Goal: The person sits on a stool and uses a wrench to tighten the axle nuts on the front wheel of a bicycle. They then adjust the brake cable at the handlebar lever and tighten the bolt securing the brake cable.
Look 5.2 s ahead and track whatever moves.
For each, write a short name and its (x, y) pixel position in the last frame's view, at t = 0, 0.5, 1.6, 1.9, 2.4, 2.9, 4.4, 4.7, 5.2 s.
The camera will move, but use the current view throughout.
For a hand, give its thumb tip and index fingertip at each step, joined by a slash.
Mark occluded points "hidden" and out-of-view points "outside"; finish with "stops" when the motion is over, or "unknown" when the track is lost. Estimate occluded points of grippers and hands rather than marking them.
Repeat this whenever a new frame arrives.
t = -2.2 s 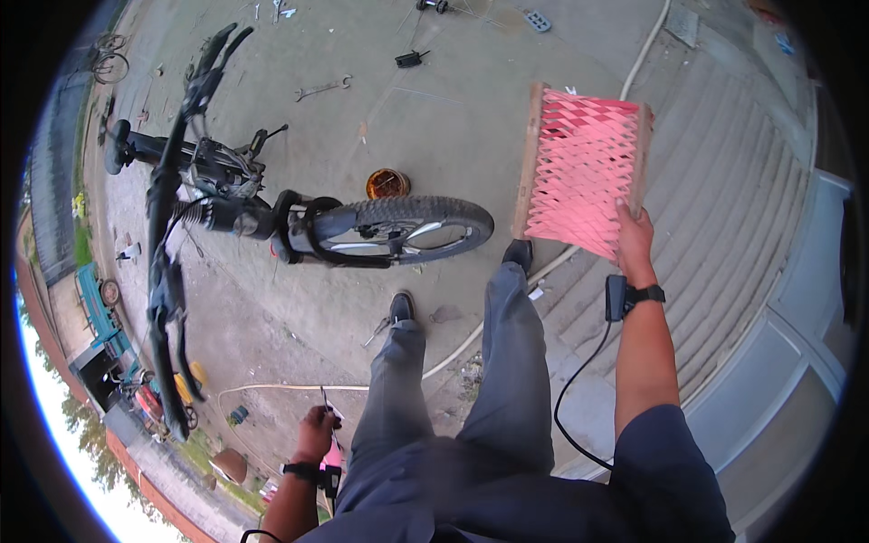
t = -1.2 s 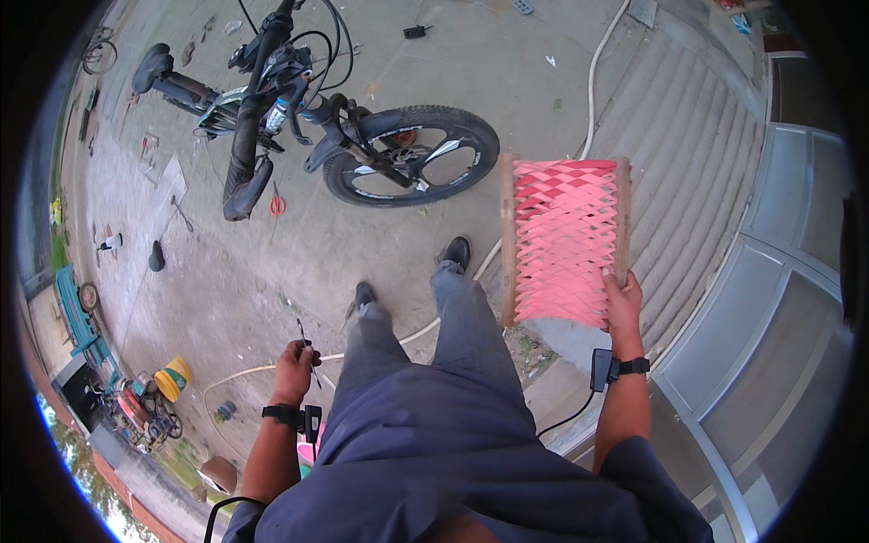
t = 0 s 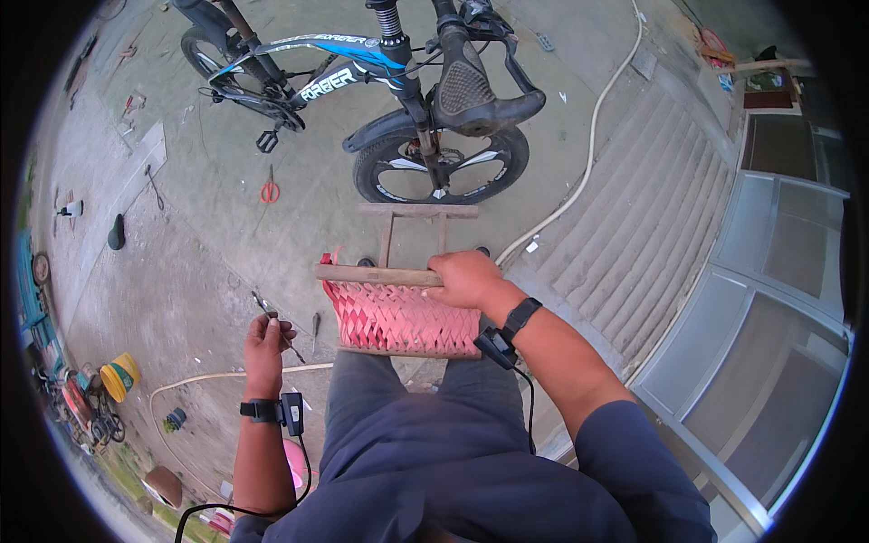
wooden folding stool with pink woven seat: (402, 301) (358, 271) (371, 296) (393, 244) stops
metal open-end wrench: (277, 326) (298, 241) (350, 247) (370, 214) (383, 227) (386, 226) (446, 175) (435, 177) (434, 182)
left hand: (272, 319)/(277, 315) (297, 240)/(302, 236) (352, 239)/(352, 240) (372, 211)/(372, 214) (383, 222)/(389, 220) (378, 222)/(381, 222) (399, 138)/(392, 120) stops
right hand: (432, 295)/(440, 276) (400, 276)/(410, 263) (402, 307)/(404, 295) (393, 260)/(396, 249) (387, 210)/(380, 207) (391, 210)/(385, 207) (440, 177)/(435, 176) (437, 178)/(435, 177) (432, 182)/(432, 180)

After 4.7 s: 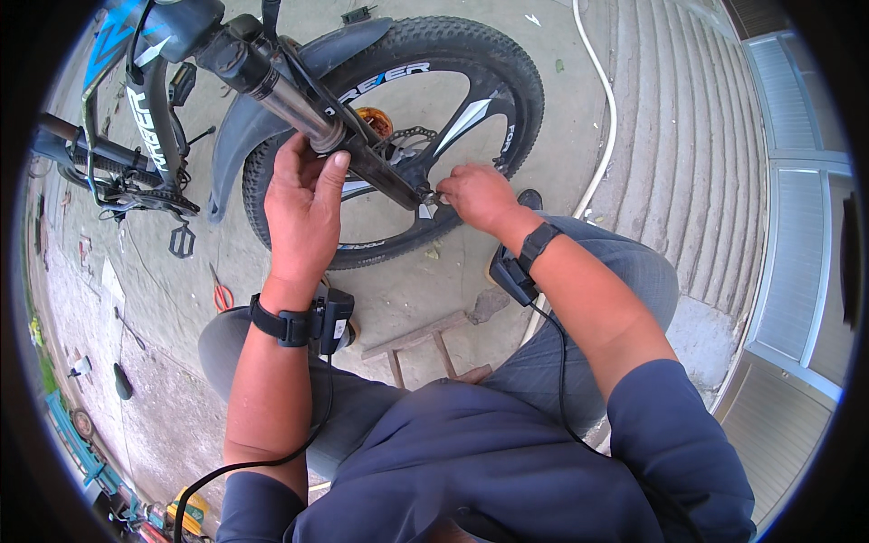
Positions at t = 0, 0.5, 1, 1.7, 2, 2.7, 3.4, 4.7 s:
metal open-end wrench: (445, 195) (446, 203) (450, 199) (452, 192) (452, 193) (453, 222) (454, 189) (469, 140)
right hand: (449, 196)/(445, 196) (443, 205)/(441, 201) (451, 206)/(451, 204) (450, 197)/(448, 194) (448, 197)/(444, 191) (444, 217)/(443, 223) (458, 202)/(445, 199) (460, 125)/(463, 139)

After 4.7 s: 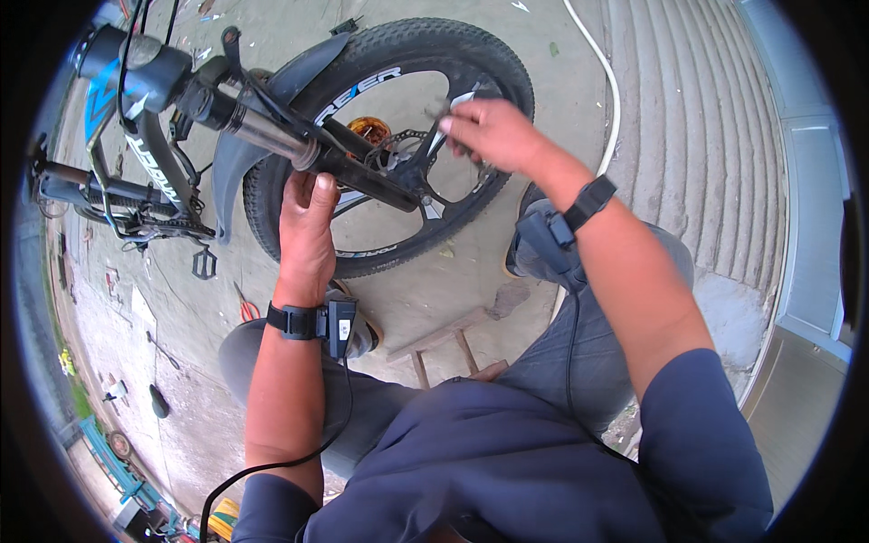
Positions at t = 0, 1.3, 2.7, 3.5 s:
metal open-end wrench: (458, 136) (485, 63) (429, 266) (415, 271)
black and blue mountain bike: (251, 125) (244, 112) (218, 130) (219, 137)
left hand: (324, 174)/(323, 157) (326, 199)/(311, 174) (298, 197)/(275, 179) (304, 179)/(265, 183)
right hand: (446, 123)/(452, 135) (462, 34)/(464, 54) (430, 290)/(448, 285) (410, 285)/(411, 291)

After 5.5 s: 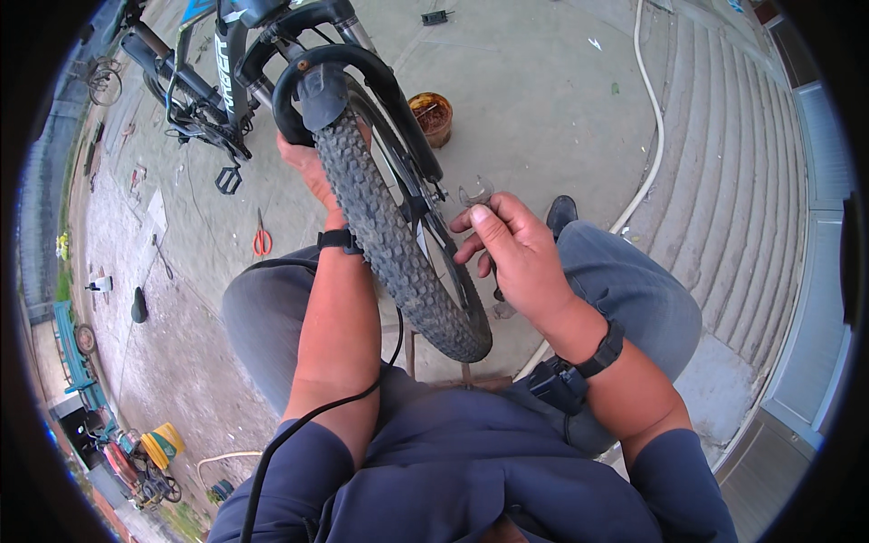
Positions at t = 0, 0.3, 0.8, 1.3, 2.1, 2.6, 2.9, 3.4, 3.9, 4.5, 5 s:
metal open-end wrench: (483, 224) (500, 222) (481, 194) (466, 206) (461, 205) (458, 202) (461, 199) (461, 199) (457, 195) (461, 206) (453, 210)
left hand: (360, 120)/(295, 108) (361, 115)/(296, 105) (360, 119)/(286, 112) (347, 127)/(294, 118) (352, 138)/(273, 133) (353, 139)/(270, 137) (351, 138)/(275, 132) (343, 131)/(306, 125) (354, 138)/(280, 127) (338, 130)/(307, 120) (352, 137)/(288, 123)
right hand: (475, 207)/(462, 221) (491, 187)/(476, 196) (478, 188)/(472, 197) (449, 198)/(448, 203) (441, 201)/(437, 197) (438, 197)/(438, 202) (439, 193)/(437, 198) (439, 190)/(436, 194) (435, 189)/(440, 199) (453, 204)/(442, 204) (444, 212)/(439, 196)

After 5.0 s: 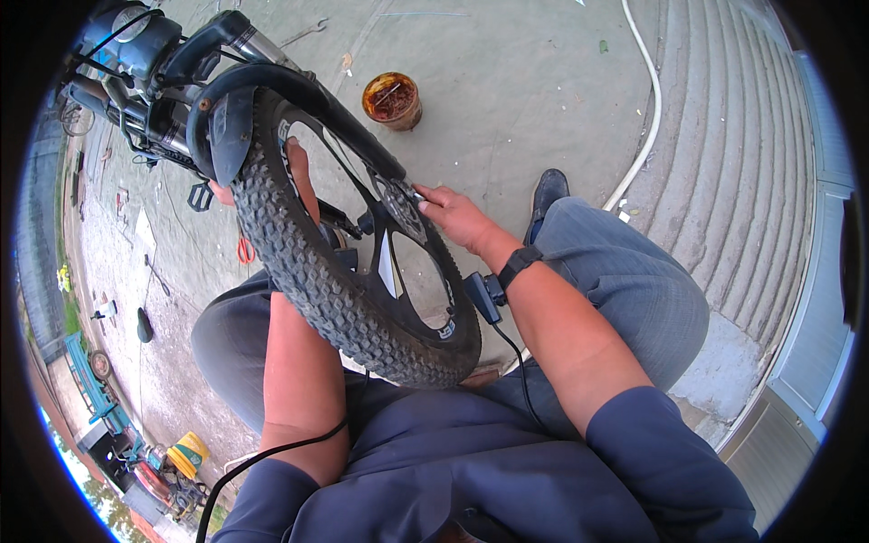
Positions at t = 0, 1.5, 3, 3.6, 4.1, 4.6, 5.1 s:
metal open-end wrench: (429, 201) (427, 200) (449, 223) (435, 210) (442, 215) (446, 227) (449, 222)
left hand: (299, 149)/(229, 147) (286, 142)/(246, 140) (285, 139)/(243, 139) (284, 139)/(242, 137) (295, 145)/(234, 150) (300, 150)/(217, 157) (298, 148)/(216, 160)

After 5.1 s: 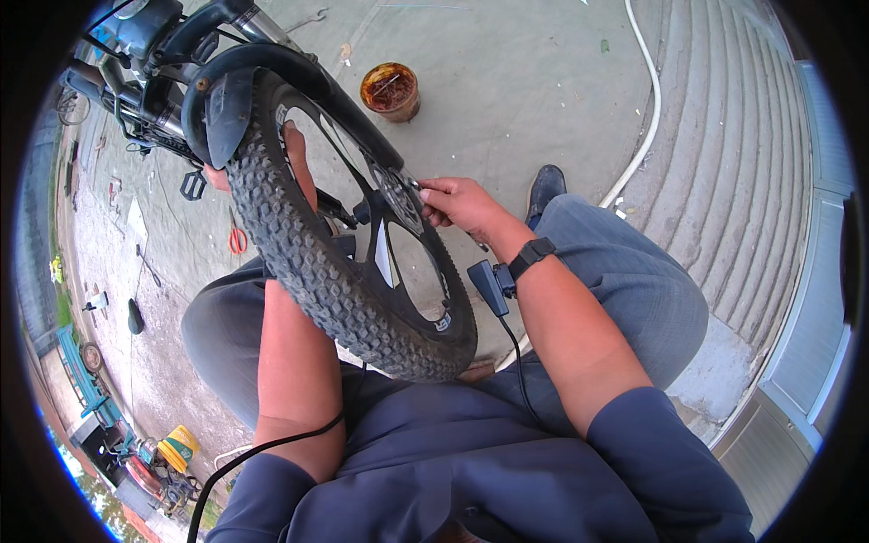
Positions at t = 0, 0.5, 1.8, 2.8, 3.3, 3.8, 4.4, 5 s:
metal open-end wrench: (445, 214) (427, 196) (425, 191) (446, 172) (431, 190) (429, 187) (421, 192) (418, 188)
right hand: (422, 192)/(412, 189) (420, 194)/(412, 180) (416, 193)/(409, 175) (442, 172)/(436, 165) (425, 194)/(416, 176) (423, 195)/(412, 173) (418, 197)/(408, 170) (413, 189)/(411, 189)

